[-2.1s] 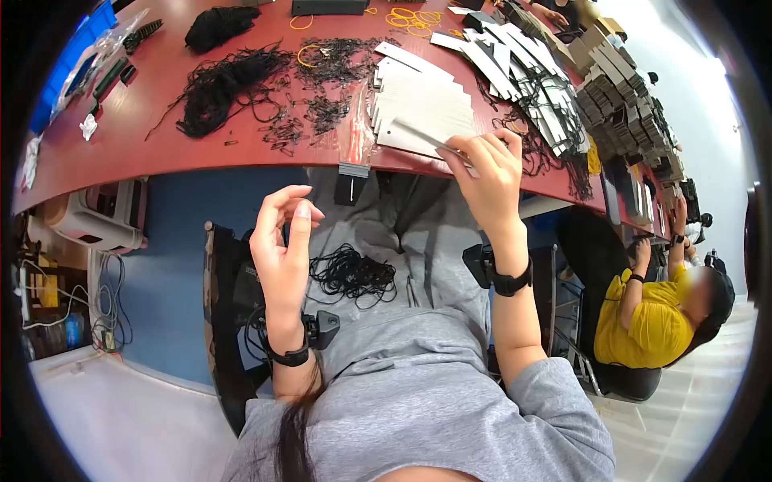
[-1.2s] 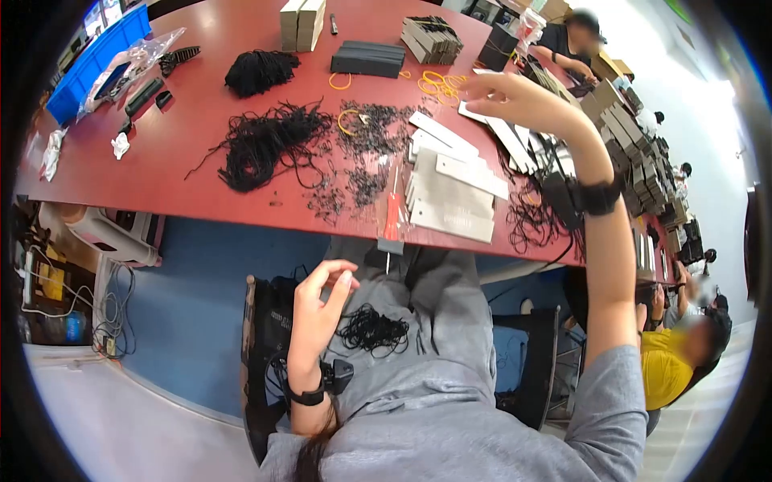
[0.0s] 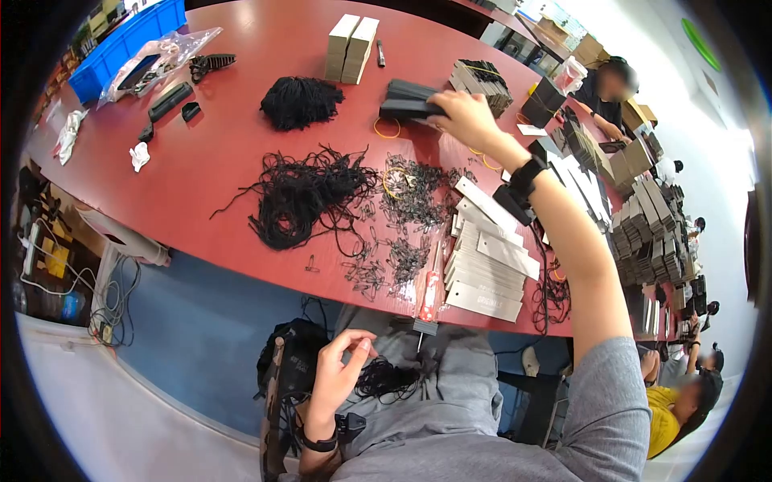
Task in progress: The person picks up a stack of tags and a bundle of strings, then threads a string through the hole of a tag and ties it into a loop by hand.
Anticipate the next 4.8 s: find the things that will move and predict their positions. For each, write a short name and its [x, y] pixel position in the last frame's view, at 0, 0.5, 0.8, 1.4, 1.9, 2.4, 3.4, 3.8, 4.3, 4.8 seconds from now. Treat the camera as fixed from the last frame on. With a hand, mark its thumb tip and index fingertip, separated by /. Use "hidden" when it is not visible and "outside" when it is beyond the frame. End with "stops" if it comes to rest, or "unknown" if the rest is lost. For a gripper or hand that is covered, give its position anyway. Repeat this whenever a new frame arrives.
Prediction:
stack of black tags: [413, 107] [561, 335] [425, 374] [410, 347] [414, 332] [413, 339] [416, 337] [417, 333] [412, 343] [412, 355]
left hand: [368, 342]/[372, 339] [366, 345]/[386, 344] [428, 387]/[411, 354] [425, 350]/[403, 338] [434, 345]/[409, 327] [415, 361]/[402, 350] [410, 359]/[406, 351] [416, 362]/[419, 349] [412, 361]/[409, 353] [408, 363]/[411, 356]
right hand: [432, 121]/[434, 105] [519, 378]/[533, 325] [434, 387]/[444, 363] [409, 363]/[415, 338] [403, 355]/[407, 333] [401, 355]/[395, 328] [393, 356]/[390, 337] [398, 353]/[401, 328] [400, 364]/[409, 338] [414, 372]/[433, 360]

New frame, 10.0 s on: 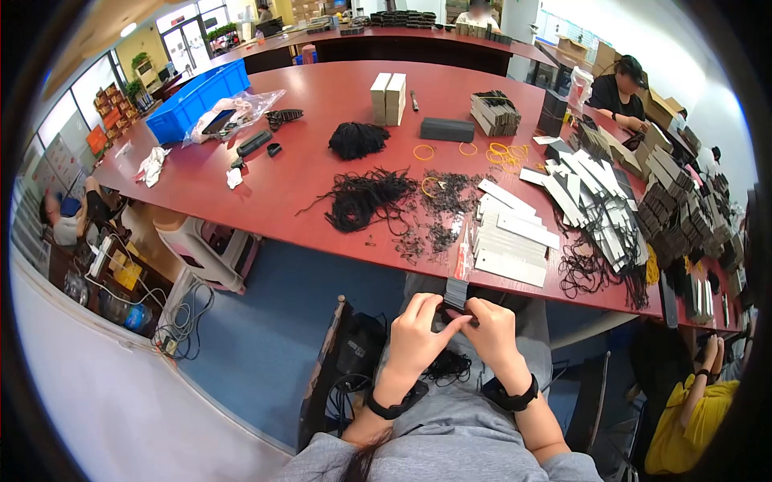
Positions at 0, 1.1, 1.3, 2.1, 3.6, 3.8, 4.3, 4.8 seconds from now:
small bunch of black tags: hidden [458, 292] [402, 248] [400, 238] stops
light grey paper tag: [510, 269] [510, 269] [510, 269] [510, 269] [454, 311] [451, 305] stops
left hand: [458, 315]/[443, 301] [442, 312]/[445, 302] [398, 263]/[404, 260] [376, 284]/[389, 272] [433, 304]/[434, 305] [426, 309]/[426, 308] [424, 342]/[420, 337] [419, 338]/[418, 335]
right hand: [457, 316]/[469, 313] [469, 279]/[475, 282] [474, 276]/[474, 259] [574, 410]/[645, 416] [461, 315]/[469, 314] [462, 317]/[473, 315] [438, 342]/[440, 336] [442, 343]/[443, 337]

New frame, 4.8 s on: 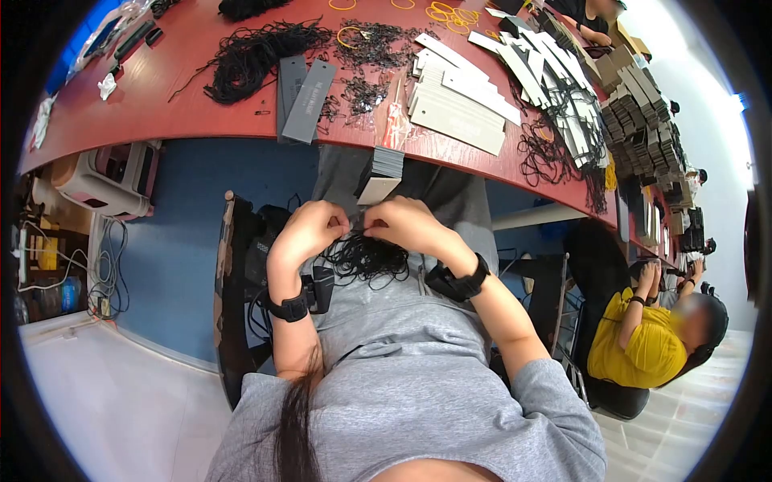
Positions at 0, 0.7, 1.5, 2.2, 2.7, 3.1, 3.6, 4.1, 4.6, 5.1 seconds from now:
light grey paper tag: [378, 190] [378, 190] [378, 190] [378, 190] [385, 191] [385, 193] [386, 192] [390, 192] [384, 191] [393, 193]
bundle of black strings: [365, 257] [377, 256] stops
black string: hidden hidden [441, 223] [406, 225] [405, 198] [419, 188] [418, 195] [407, 200] stops
left hand: [342, 231]/[340, 226] [379, 266]/[390, 219] [378, 277]/[385, 254] [384, 227]/[383, 222] [369, 190]/[368, 181] [374, 184]/[369, 172] [374, 184]/[368, 173] [373, 181]/[365, 174] stops
right hand: [372, 235]/[372, 226] [393, 246]/[387, 253] [458, 197]/[449, 207] [417, 236]/[423, 236] [429, 214]/[418, 227] [455, 197]/[436, 210] [444, 200]/[436, 218] [429, 202]/[417, 215] stops

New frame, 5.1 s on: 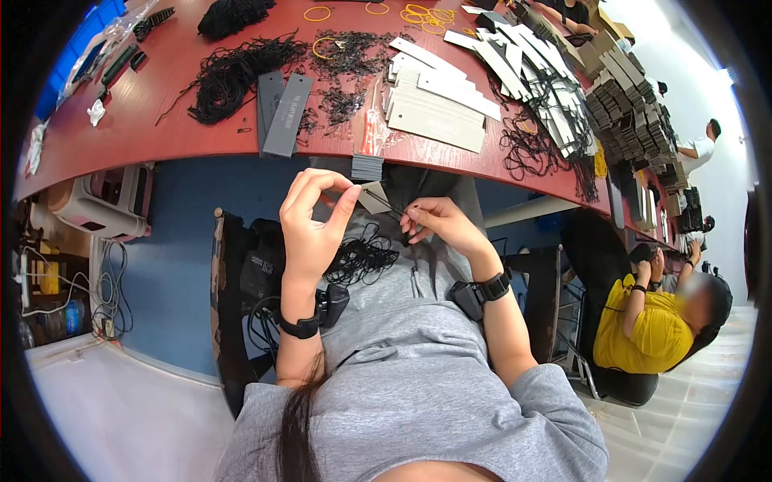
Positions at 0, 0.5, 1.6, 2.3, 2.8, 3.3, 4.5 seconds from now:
light grey paper tag: [374, 199] [389, 194] [361, 232] [347, 263] [351, 258] [358, 237] [370, 259]
black string: [387, 205] [396, 205] [383, 215] [382, 215] [373, 217] [405, 205] [440, 203]
left hand: [354, 190]/[344, 186] [353, 192]/[349, 188] [375, 234]/[372, 226] [367, 234]/[370, 234] [362, 216]/[366, 213] [387, 244]/[378, 202] [403, 283]/[390, 250]
right hand: [410, 209]/[403, 223] [402, 215]/[396, 232] [381, 204]/[379, 202] [419, 202]/[401, 212] [377, 223]/[359, 199] [435, 192]/[434, 182] [477, 187]/[480, 177]

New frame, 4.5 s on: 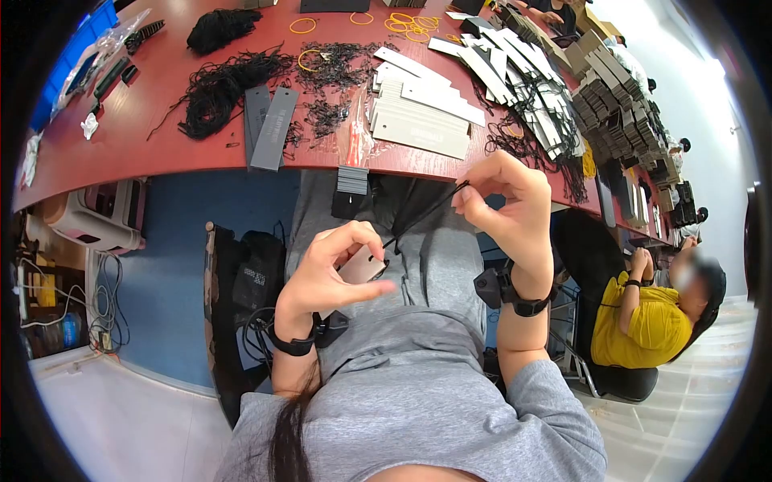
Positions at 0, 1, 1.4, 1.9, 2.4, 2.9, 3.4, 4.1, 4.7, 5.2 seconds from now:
light grey paper tag: [358, 269] [491, 76] [458, 51] stops
black string: [425, 212] [546, 118] hidden hidden hidden hidden hidden hidden hidden hidden
black string: hidden hidden [507, 155] [538, 134] [558, 110] [558, 98] [567, 103] [443, 151] [451, 147] [406, 226]
light grey paper tag: [420, 137] [420, 137] [420, 137] [420, 137] [420, 137] [420, 137] [420, 137] [413, 134] [413, 138] [369, 220]
left hand: [391, 291]/[377, 259] [321, 231]/[244, 178] [328, 222]/[288, 171] [345, 225]/[330, 179] [357, 230]/[356, 194] [365, 230]/[362, 200] [364, 230]/[362, 203] [346, 215]/[347, 196] [343, 212]/[348, 198] [341, 212]/[344, 209]
right hand: [460, 195]/[463, 184] [551, 86]/[543, 96] [511, 157]/[520, 148] [542, 126]/[542, 123] [569, 102]/[565, 103] [570, 92]/[565, 92] [591, 89]/[581, 90] [431, 151]/[439, 130] [438, 143]/[444, 132] [383, 236]/[399, 229]

